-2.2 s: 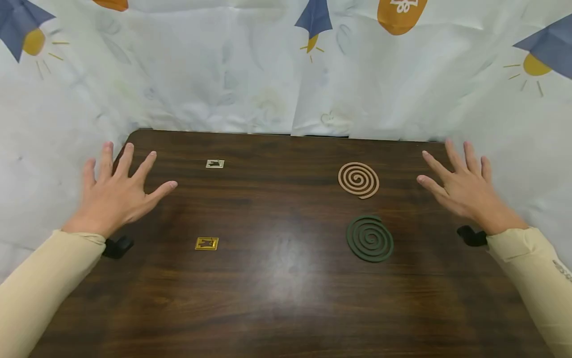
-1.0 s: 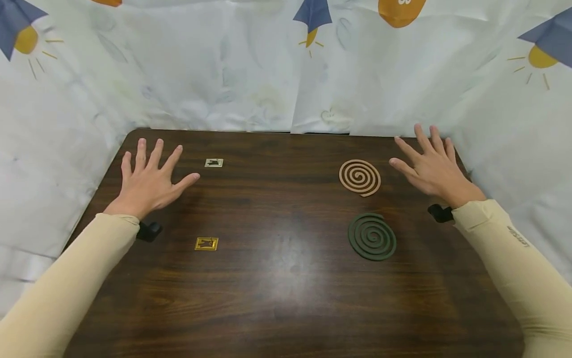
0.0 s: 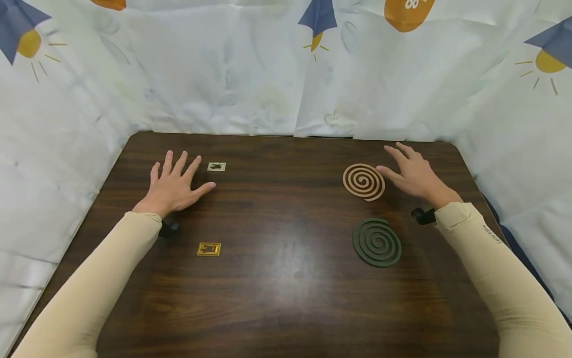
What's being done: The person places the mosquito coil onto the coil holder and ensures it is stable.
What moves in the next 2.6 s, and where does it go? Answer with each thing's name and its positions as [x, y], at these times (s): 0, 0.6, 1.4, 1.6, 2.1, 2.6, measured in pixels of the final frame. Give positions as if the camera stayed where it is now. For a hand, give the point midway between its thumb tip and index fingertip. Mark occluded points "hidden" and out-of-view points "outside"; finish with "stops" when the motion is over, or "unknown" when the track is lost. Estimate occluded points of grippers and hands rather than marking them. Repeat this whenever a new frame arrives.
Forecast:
left hand: [195, 169] [202, 174] stops
right hand: [375, 157] [371, 164] [366, 174] [365, 176] [364, 176] [360, 175]

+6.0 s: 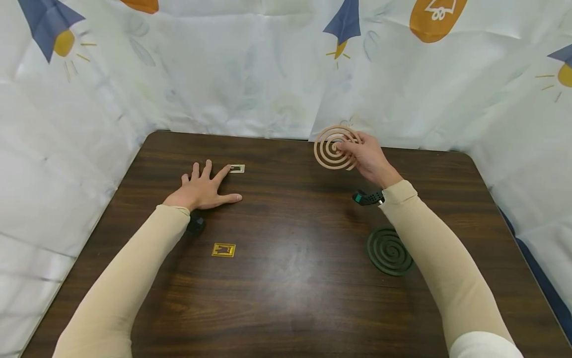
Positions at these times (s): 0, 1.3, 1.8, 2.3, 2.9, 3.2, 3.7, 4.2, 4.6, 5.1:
tan mosquito coil: [338, 147] [303, 145] [290, 146] [282, 147] [262, 150] [255, 154] [248, 158] [244, 160] stops
right hand: [331, 138] [295, 136] [284, 135] [274, 140] [254, 143] [247, 147] [240, 152] [236, 154] stops

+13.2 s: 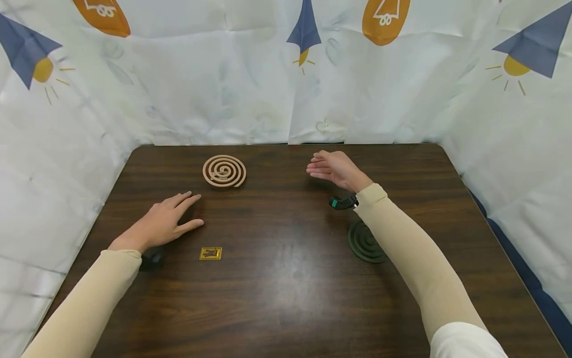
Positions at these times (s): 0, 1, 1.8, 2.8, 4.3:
left hand: [190, 210] [187, 259] [192, 265] stops
right hand: [306, 157] [353, 186] [373, 200] [378, 225] [366, 223]

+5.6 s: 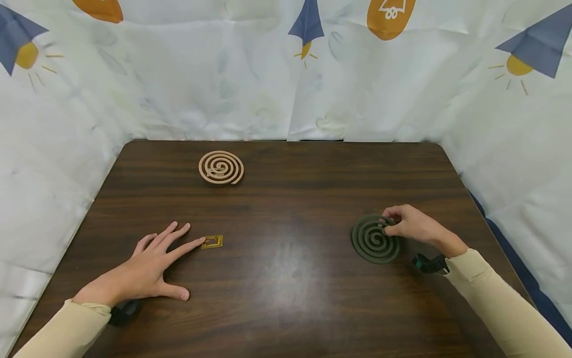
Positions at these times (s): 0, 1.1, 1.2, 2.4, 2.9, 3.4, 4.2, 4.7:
dark green mosquito coil: [375, 239] [380, 236] [380, 235] [373, 225] [368, 223] [362, 223] [351, 218] [341, 215]
right hand: [377, 232] [374, 225] [375, 224] [367, 222] [362, 221] [354, 220] [344, 217] [332, 214]

